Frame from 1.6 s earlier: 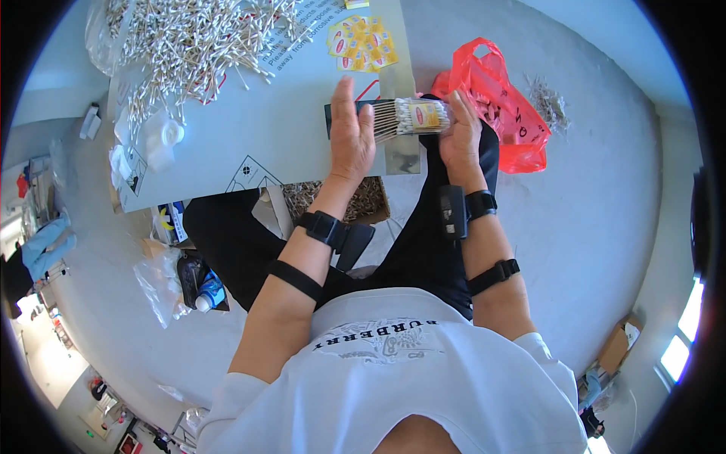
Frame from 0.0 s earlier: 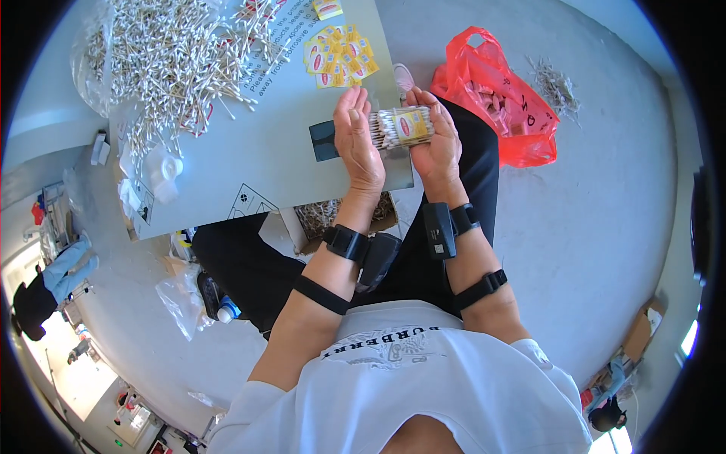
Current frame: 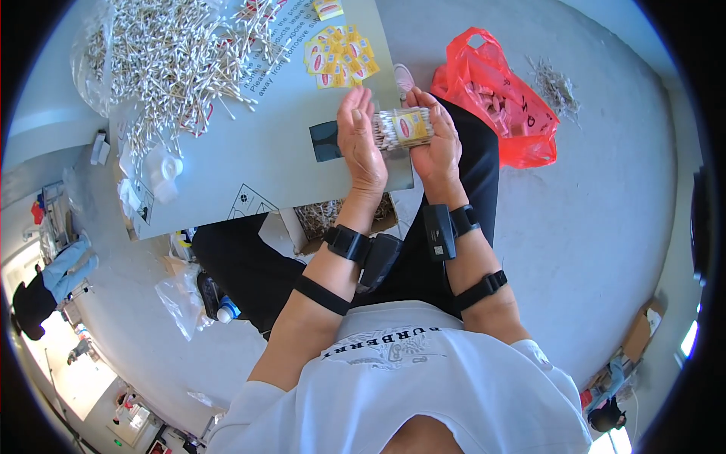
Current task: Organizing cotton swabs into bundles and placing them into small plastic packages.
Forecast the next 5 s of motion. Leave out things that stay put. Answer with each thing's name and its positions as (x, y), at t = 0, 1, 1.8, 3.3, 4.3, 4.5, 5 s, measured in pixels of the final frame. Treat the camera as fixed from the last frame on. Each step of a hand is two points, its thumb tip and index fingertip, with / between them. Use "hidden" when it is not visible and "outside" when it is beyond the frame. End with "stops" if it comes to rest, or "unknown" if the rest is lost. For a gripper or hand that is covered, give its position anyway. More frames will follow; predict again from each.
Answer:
clear packet with yellow label: (411, 125) (417, 125) (426, 122) (432, 124) (395, 156) (363, 167) (339, 168)
bundle of cotton swabs: (402, 127) (408, 126) (423, 122) (432, 124) (395, 156) (363, 168) hidden
left hand: (355, 109)/(354, 85) (382, 130)/(356, 99) (394, 125)/(387, 97) (388, 114)/(388, 105) (379, 178)/(388, 169) (350, 185)/(350, 182) (335, 178)/(330, 172)
right hand: (435, 105)/(421, 91) (421, 126)/(428, 112) (412, 120)/(423, 102) (417, 117)/(422, 101) (398, 142)/(376, 141) (370, 146)/(348, 162) (346, 174)/(343, 166)

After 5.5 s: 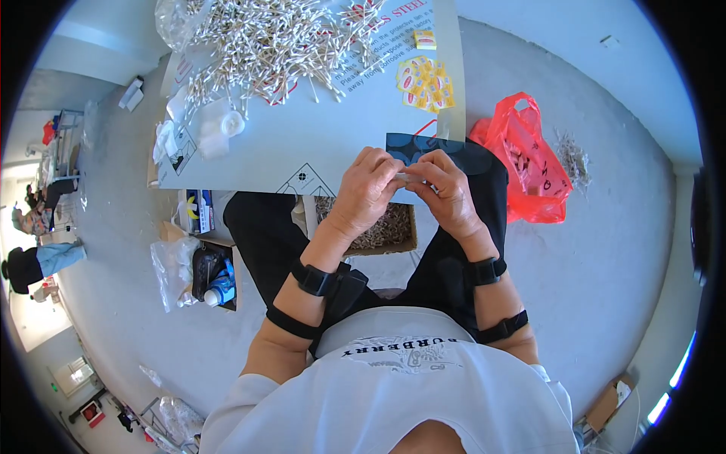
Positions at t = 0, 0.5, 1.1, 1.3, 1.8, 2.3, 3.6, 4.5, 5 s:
bundle of cotton swabs: hidden hidden hidden hidden hidden (399, 173) (407, 180) (413, 179) (412, 175)
left hand: (397, 180)/(401, 169) (401, 188)/(406, 173) (400, 189)/(401, 176) (396, 187)/(400, 179) (397, 179)/(395, 175) (375, 168)/(378, 162) (402, 180)/(402, 175) (414, 170)/(413, 157) (419, 186)/(414, 166)
right hand: (412, 184)/(414, 174) (414, 185)/(415, 176) (415, 189)/(414, 179) (417, 186)/(417, 178) (413, 177)/(417, 173) (416, 169)/(419, 165) (417, 176)/(415, 174) (427, 176)/(427, 158) (421, 189)/(424, 171)

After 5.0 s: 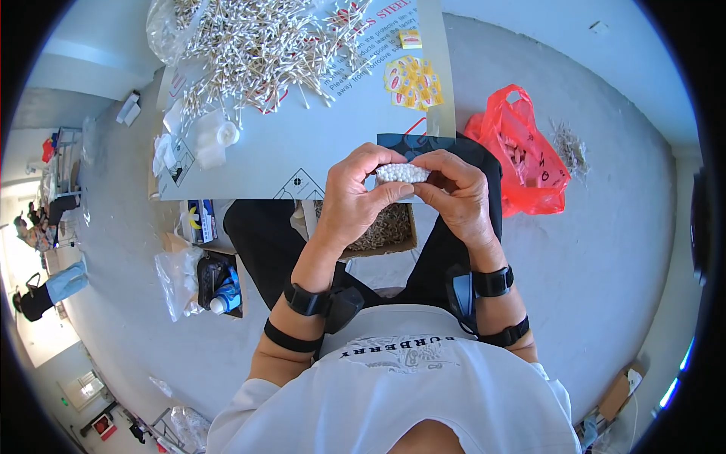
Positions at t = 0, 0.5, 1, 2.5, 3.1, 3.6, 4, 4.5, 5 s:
left hand: (408, 185)/(402, 165) (418, 185)/(409, 166) (426, 181)/(415, 165) (400, 169)/(401, 165) (403, 185)/(402, 165) (393, 183)/(398, 169) (393, 181)/(396, 167) (400, 179)/(401, 168) (402, 177)/(403, 164)
right hand: (411, 187)/(413, 169) (413, 188)/(415, 169) (413, 184)/(413, 168) (406, 174)/(402, 166) (408, 176)/(405, 167) (408, 186)/(406, 171) (407, 182)/(406, 172) (412, 169)/(407, 166) (412, 167)/(408, 166)

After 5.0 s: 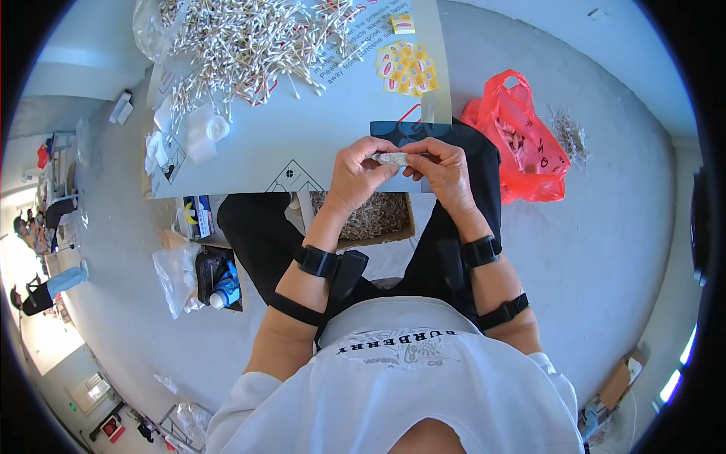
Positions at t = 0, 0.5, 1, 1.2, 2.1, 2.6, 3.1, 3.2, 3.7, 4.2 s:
left hand: (397, 165)/(397, 152) (399, 162)/(397, 147) (376, 138)/(372, 136) (375, 138)/(382, 143) (399, 172)/(393, 157) (394, 171)/(392, 157) (394, 169)/(396, 162) (396, 166)/(397, 159) (395, 168)/(397, 154) (396, 172)/(395, 154)
right hand: (407, 155)/(402, 154) (403, 158)/(401, 150) (400, 186)/(392, 147) (397, 176)/(395, 147) (403, 169)/(403, 156) (402, 165)/(399, 159) (402, 160)/(400, 160) (404, 159)/(402, 157) (406, 169)/(405, 156) (400, 176)/(400, 156)

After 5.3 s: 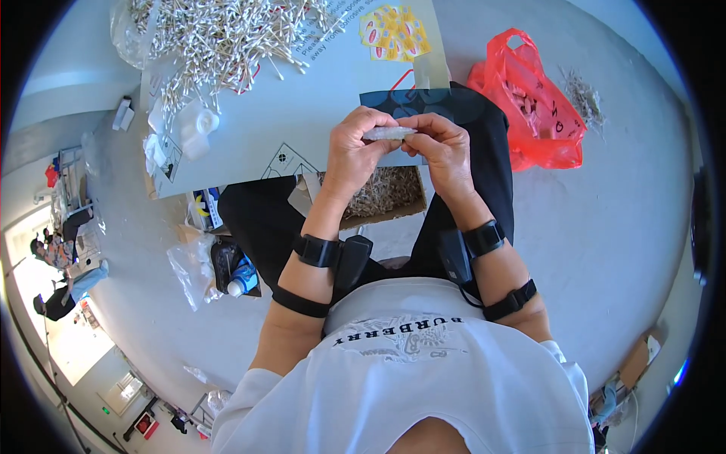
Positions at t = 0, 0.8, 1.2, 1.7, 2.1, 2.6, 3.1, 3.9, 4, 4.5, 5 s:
clear packet with yellow label: (389, 134) (400, 143) (396, 138) (395, 143) (400, 145) (405, 132) (413, 124) (411, 156) (409, 157) (414, 156) (410, 147)
bundle of cotton swabs: (389, 134) (400, 143) (396, 140) (395, 144) (400, 146) (405, 132) (416, 122) (411, 156) (409, 157) (414, 156) (410, 147)
left hand: (396, 140)/(394, 127) (394, 133)/(398, 132) (381, 146)/(394, 126) (383, 146)/(390, 131) (381, 138)/(391, 132) (399, 150)/(405, 146) (419, 154)/(399, 103) (433, 172)/(427, 141) (430, 175)/(427, 144) (433, 171)/(436, 142) (418, 161)/(415, 131)
right hand: (409, 135)/(401, 122) (413, 133)/(408, 133) (430, 126)/(422, 128) (429, 130)/(420, 132) (426, 133)/(415, 134) (431, 123)/(414, 133) (417, 149)/(413, 126) (412, 158)/(408, 127) stops

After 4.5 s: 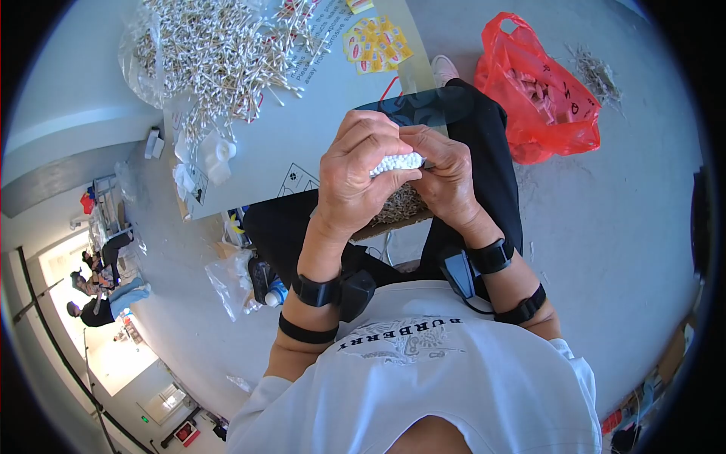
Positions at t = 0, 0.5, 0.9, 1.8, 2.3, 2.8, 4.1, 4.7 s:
clear packet with yellow label: (397, 163) (393, 155) (396, 148) (403, 154) (407, 161) (559, 93) hidden hidden
bundle of cotton swabs: (397, 163) (393, 155) (396, 148) (403, 154) (407, 161) (559, 93) hidden hidden
left hand: (417, 176)/(410, 148) (399, 168)/(390, 140) (392, 165)/(381, 128) (405, 168)/(402, 142) (406, 171)/(409, 139) (399, 162)/(391, 125) (230, 170)/(228, 167) (227, 164)/(225, 168)
right hand: (398, 164)/(390, 142) (403, 163)/(392, 139) (403, 156)/(397, 132) (413, 131)/(401, 144) (411, 133)/(405, 139) (558, 102)/(546, 100) (422, 120)/(417, 117) (420, 121)/(414, 117)

